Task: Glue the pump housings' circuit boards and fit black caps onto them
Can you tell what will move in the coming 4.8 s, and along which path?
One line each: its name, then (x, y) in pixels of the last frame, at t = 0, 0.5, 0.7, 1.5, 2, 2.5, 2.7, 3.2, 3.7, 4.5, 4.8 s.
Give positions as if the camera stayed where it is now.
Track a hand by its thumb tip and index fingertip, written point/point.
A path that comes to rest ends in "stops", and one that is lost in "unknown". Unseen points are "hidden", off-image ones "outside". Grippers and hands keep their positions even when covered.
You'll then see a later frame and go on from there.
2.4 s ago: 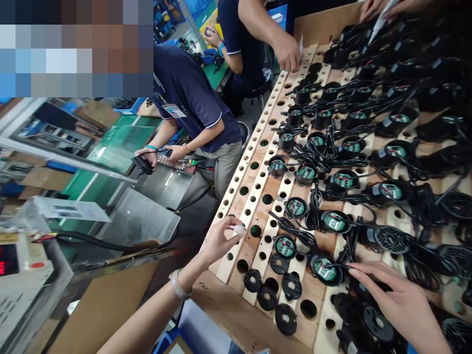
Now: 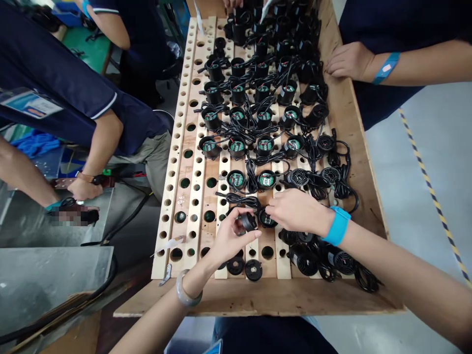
round black cap: (248, 222) (250, 224) (255, 224) (270, 218) (270, 219) (253, 257) (252, 242) (264, 219) (269, 215) stops
left hand: (261, 233)/(252, 215) (260, 237)/(252, 214) (263, 236)/(260, 214) (265, 225)/(274, 209) (273, 229)/(278, 210) (262, 239)/(268, 251) (257, 229)/(262, 234) (272, 227)/(276, 211) (271, 223)/(277, 205) stops

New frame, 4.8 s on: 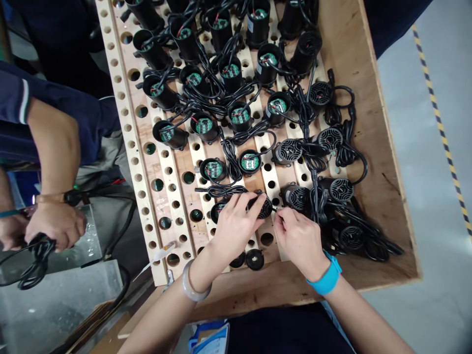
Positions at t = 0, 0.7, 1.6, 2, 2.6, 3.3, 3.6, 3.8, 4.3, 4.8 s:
left hand: (261, 217)/(266, 197) (261, 217)/(265, 196) (261, 217)/(262, 201) (258, 214)/(262, 200) (269, 201)/(265, 200) (269, 203)/(264, 200) (269, 202)/(263, 199) (269, 202)/(263, 200) (261, 199)/(264, 198) (272, 200)/(263, 200)
right hand: (280, 215)/(279, 223) (281, 216)/(279, 222) (270, 210)/(273, 222) (272, 210)/(270, 216) (270, 210)/(271, 214) (270, 234)/(266, 228) (263, 211)/(264, 197) (262, 211)/(264, 197) (262, 211)/(262, 198) (260, 212)/(259, 207)

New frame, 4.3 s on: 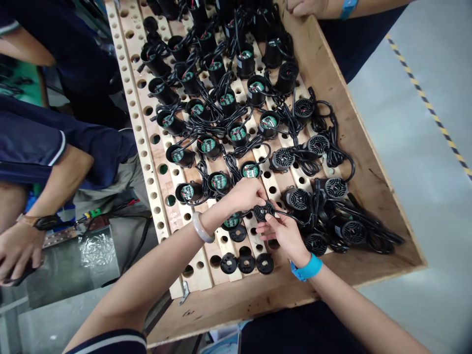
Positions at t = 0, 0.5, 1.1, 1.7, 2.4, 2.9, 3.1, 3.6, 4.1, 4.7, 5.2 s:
left hand: (263, 203)/(266, 203) (273, 204)/(265, 204) (265, 207)/(267, 200) (266, 219)/(270, 210) (270, 226)/(271, 211) (270, 224)/(270, 210) (271, 226)/(271, 218) (271, 235)/(271, 217) (275, 236)/(272, 217) (274, 240)/(270, 222) (266, 237)/(263, 221)
right hand: (265, 214)/(265, 204) (263, 215)/(263, 212) (267, 217)/(264, 209) (304, 239)/(292, 237) (334, 232)/(312, 221) (271, 209)/(266, 210) (267, 213)/(267, 213) (268, 213)/(266, 206) (267, 215)/(266, 210) (266, 221)/(268, 211) (264, 223)/(268, 211)

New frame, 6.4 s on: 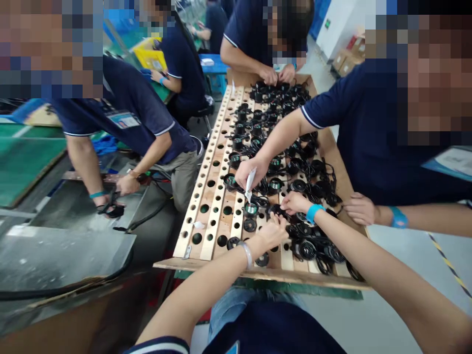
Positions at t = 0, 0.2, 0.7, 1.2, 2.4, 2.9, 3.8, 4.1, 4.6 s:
small white glue bottle: (198, 225) (198, 225) (198, 225) (200, 221) (230, 202) (237, 200) stops
left hand: (282, 228)/(282, 223) (282, 227)/(282, 227) (182, 242)/(185, 237) (202, 225)/(203, 221) (229, 200)/(235, 195) (231, 196)/(237, 195) (237, 196)/(242, 193) (235, 198)/(239, 193) (235, 201)/(239, 196)
right hand: (277, 207)/(281, 208) (279, 214)/(281, 213) (278, 211)/(280, 211) (287, 217)/(284, 214) (262, 210)/(257, 208) stops

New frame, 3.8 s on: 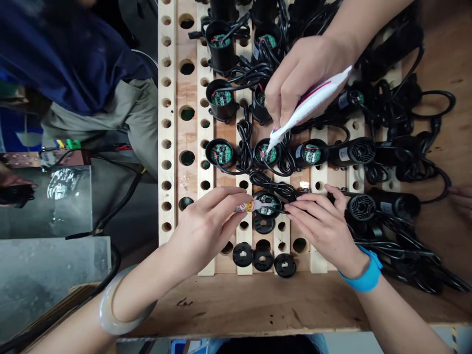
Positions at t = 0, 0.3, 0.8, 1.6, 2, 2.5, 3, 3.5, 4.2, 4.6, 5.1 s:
small white glue bottle: (245, 206) (241, 208) (243, 214) (245, 209) (243, 211) (240, 210) (240, 211) (240, 211) (221, 208) (219, 210) (226, 212)
left hand: (242, 210)/(253, 202) (237, 213)/(247, 202) (239, 220)/(247, 211) (240, 217)/(249, 206) (236, 214)/(245, 208) (236, 216)/(243, 209) (235, 217)/(242, 209) (233, 217)/(241, 210) (223, 219)/(225, 204) (222, 221)/(218, 201) (230, 222)/(224, 204)

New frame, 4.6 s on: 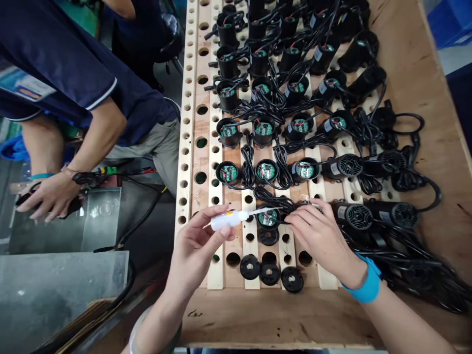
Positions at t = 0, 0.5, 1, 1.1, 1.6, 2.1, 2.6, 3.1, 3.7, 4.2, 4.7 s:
small white glue bottle: (227, 219) (233, 221) (240, 226) (240, 225) (244, 221) (247, 222) (250, 224) (250, 223) (249, 223) (246, 218) (234, 220)
left hand: (229, 226)/(226, 211) (236, 228)/(231, 214) (244, 232)/(239, 219) (244, 233)/(240, 220) (244, 231)/(245, 212) (248, 228)/(251, 214) (249, 230)/(253, 217) (250, 229)/(254, 217) (247, 229)/(252, 215) (245, 224)/(249, 212) (235, 228)/(233, 213)

